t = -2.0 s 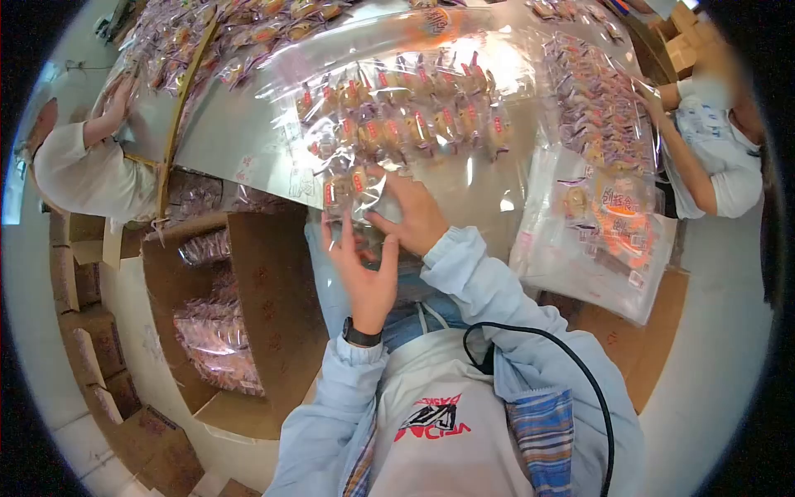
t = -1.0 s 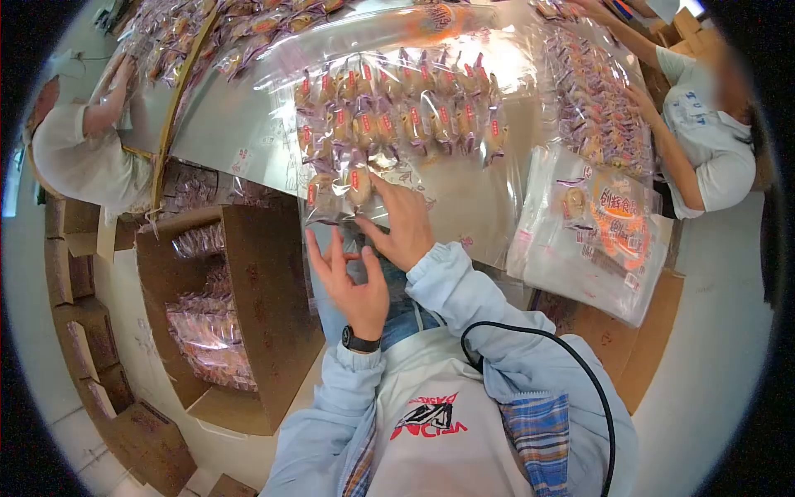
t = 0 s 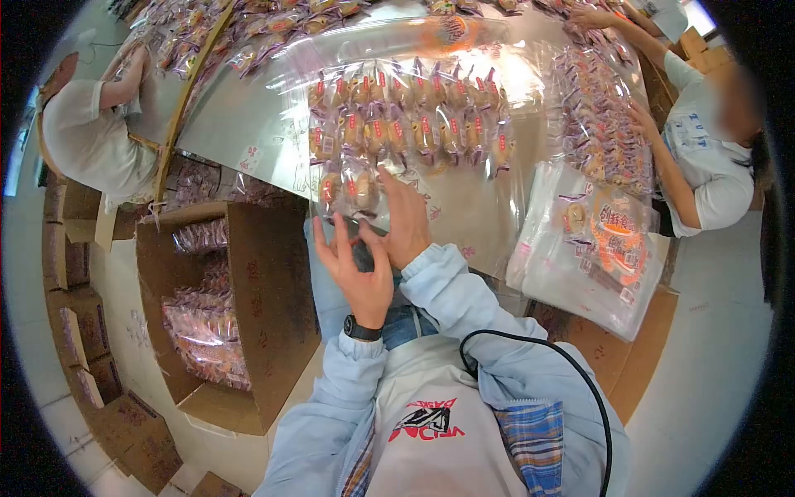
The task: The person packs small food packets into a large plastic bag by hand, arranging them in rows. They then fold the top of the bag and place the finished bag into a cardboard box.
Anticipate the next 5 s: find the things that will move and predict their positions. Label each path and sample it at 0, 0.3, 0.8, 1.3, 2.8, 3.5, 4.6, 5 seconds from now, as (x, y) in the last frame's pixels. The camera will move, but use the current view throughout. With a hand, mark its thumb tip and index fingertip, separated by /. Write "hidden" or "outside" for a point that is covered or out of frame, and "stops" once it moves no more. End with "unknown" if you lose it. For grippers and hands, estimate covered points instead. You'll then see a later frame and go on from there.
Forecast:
purple-edged wrapped cake packet: (329, 190) (333, 193) (327, 192) (328, 188) (398, 272) (394, 221) (415, 240) (439, 222)
purple-edged wrapped cake packet: (363, 191) (364, 191) (358, 189) (365, 189) (405, 197) (450, 210) (446, 221) (455, 225)
left hand: (372, 235)/(338, 211) (375, 239)/(342, 213) (371, 241)/(346, 214) (371, 250)/(342, 222) (357, 254)/(361, 235) (411, 221)/(375, 198) (386, 235)/(403, 221) (419, 223)/(430, 226)
right hand: (363, 224)/(383, 168) (366, 223)/(376, 172) (361, 223)/(374, 171) (383, 221)/(384, 163) (407, 220)/(429, 159) (448, 226)/(462, 193) (451, 217)/(449, 198) (430, 247)/(450, 200)

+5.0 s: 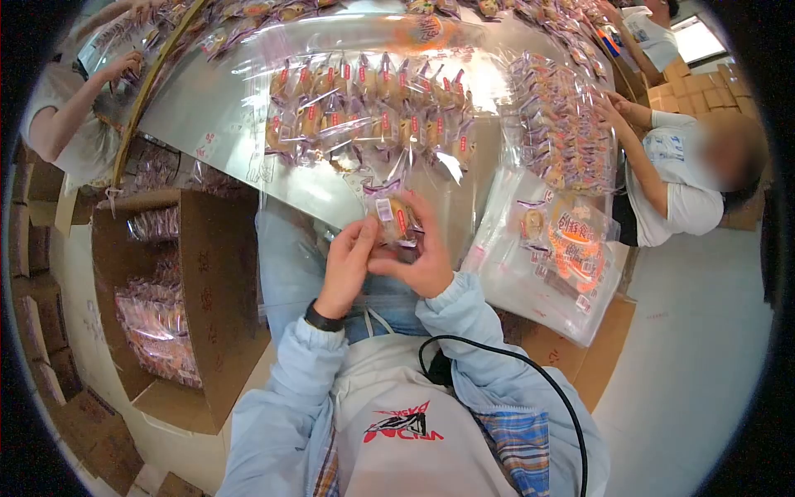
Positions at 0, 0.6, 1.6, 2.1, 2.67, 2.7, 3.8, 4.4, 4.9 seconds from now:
large clear plastic bag: (370, 159) (370, 159) (370, 153) (379, 133) stops
purple-edged wrapped cake packet: (391, 220) (375, 213) hidden hidden hidden hidden hidden hidden hidden
purple-edged wrapped cake packet: (407, 224) (394, 216) (392, 200) (404, 203) (416, 185) (413, 186) (397, 135) (396, 138) (414, 158)
left hand: (370, 220)/(383, 223) (358, 192)/(365, 194) (377, 152)/(376, 120) (370, 154)/(390, 131) (383, 148)/(383, 121) (383, 148)/(383, 122) (374, 140)/(372, 125) (373, 141)/(376, 116) (384, 149)/(383, 105)
right hand: (381, 244)/(403, 198) (392, 241)/(385, 205) (382, 222)/(388, 181) (401, 222)/(405, 190) (398, 206)/(421, 172) (398, 203)/(423, 170) (389, 146)/(403, 125) (389, 158)/(389, 120) (407, 166)/(418, 123)

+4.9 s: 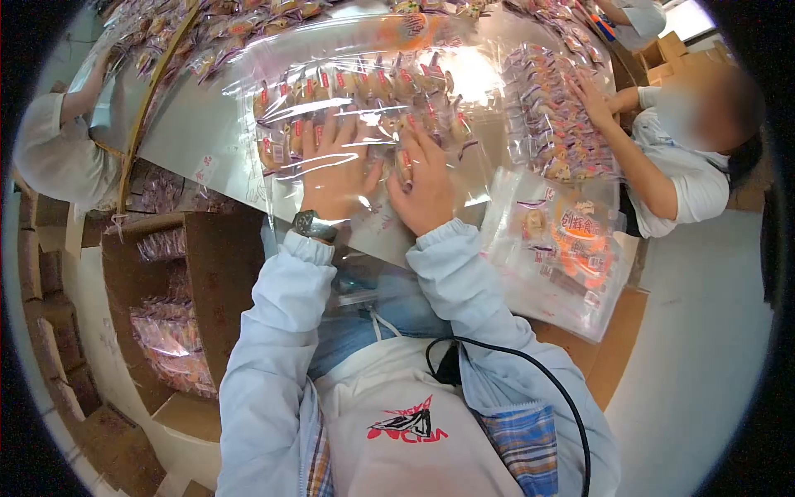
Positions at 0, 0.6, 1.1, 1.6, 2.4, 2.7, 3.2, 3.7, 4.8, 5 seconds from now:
purple-edged wrapped cake packet: (405, 168) (424, 154) (431, 149) (411, 162) (396, 137) (395, 129) hidden hidden hidden hidden
left hand: (374, 160)/(369, 116) (406, 148)/(401, 117) (398, 135)/(401, 105) (373, 151)/(368, 114) (356, 139)/(356, 123) (357, 136)/(358, 113) (351, 138)/(350, 117) (353, 134)/(344, 99) (364, 129)/(361, 90) (365, 132)/(360, 97)
right hand: (400, 176)/(406, 131) (418, 165)/(425, 116) (424, 173)/(434, 130) (406, 176)/(425, 144) (371, 143)/(390, 115) (376, 127)/(387, 108) (375, 123)/(374, 102) (373, 121)/(358, 91) (389, 117)/(378, 93) (391, 115)/(381, 93)

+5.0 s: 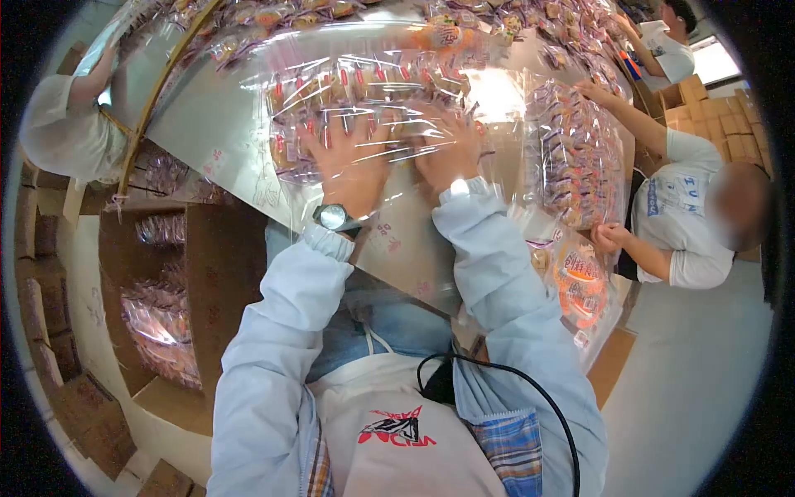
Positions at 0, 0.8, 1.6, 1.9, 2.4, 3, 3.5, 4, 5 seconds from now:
left hand: (387, 153)/(387, 115) (390, 156)/(402, 113) (367, 143)/(369, 108) (369, 142)/(372, 110) (364, 140)/(371, 112) (363, 140)/(364, 115) (365, 138)/(368, 114) (334, 155)/(317, 111) (309, 136)/(307, 101)
right hand: (415, 138)/(409, 114) (428, 159)/(431, 123) (394, 141)/(393, 116) (391, 138)/(388, 115) (383, 134)/(377, 115) (384, 130)/(375, 111) (380, 139)/(372, 114) (356, 155)/(346, 114) (350, 128)/(345, 103)

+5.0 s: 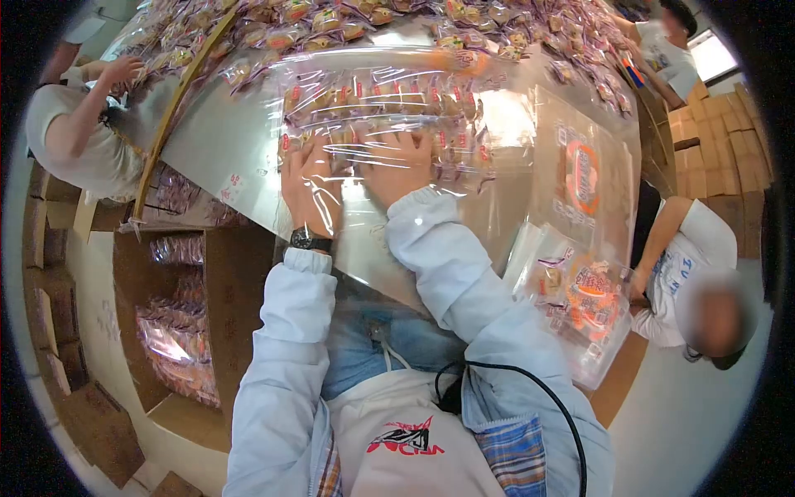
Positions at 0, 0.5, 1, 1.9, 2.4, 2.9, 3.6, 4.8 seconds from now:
left hand: (329, 165)/(326, 130) (334, 177)/(322, 140) (324, 167)/(319, 133) (334, 177)/(319, 136) (356, 171)/(358, 129) (360, 171)/(349, 126) (423, 244)/(421, 210) (419, 248)/(419, 223)
right hand: (368, 155)/(362, 131) (383, 185)/(392, 145) (343, 168)/(341, 138) (357, 171)/(357, 139) (378, 163)/(373, 129) (384, 209)/(381, 186) (497, 66)/(520, 45) (423, 29)/outside

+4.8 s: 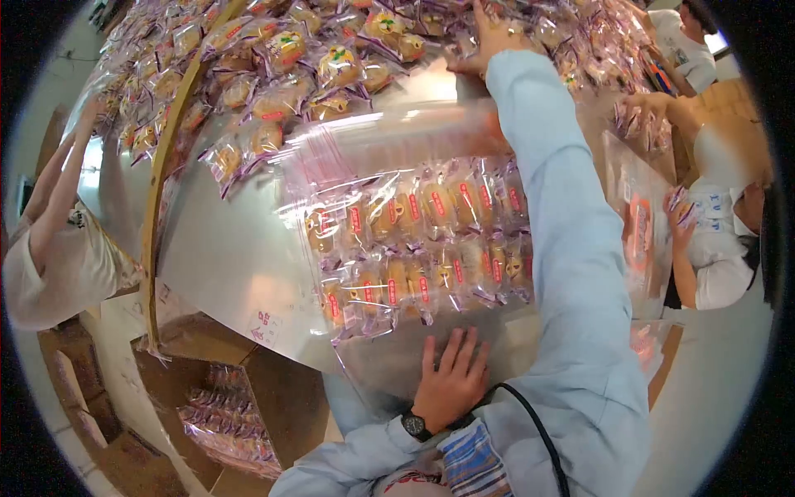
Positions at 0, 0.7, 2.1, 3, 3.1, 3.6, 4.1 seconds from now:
large clear plastic bag: (429, 286) (429, 286) (473, 345) (477, 338) (477, 341) (473, 343) (469, 331)
purple-edged wrapped cake packet: hidden hidden (492, 459) (492, 459) (492, 459) (491, 437) (443, 469)
purple-edged wrapped cake packet: hidden hidden (499, 394) (506, 399) (516, 382) (497, 376) (456, 409)
wrapped cake packet with green mark: hidden (607, 47) (535, 380) (547, 374) (548, 374) stops
left hand: (485, 367)/(485, 344) (490, 412)/(511, 393) (438, 438)/(438, 441) (424, 435)/(424, 437) (422, 438)/(424, 440) (422, 440)/(423, 445) (441, 425)/(387, 419)
right hand: (465, 66)/(482, 11) (592, 61)/(625, 23) (513, 378)/(529, 354) (499, 394)/(537, 365) (501, 388)/(538, 356) (480, 381)/(492, 355) (442, 422)/(436, 396)

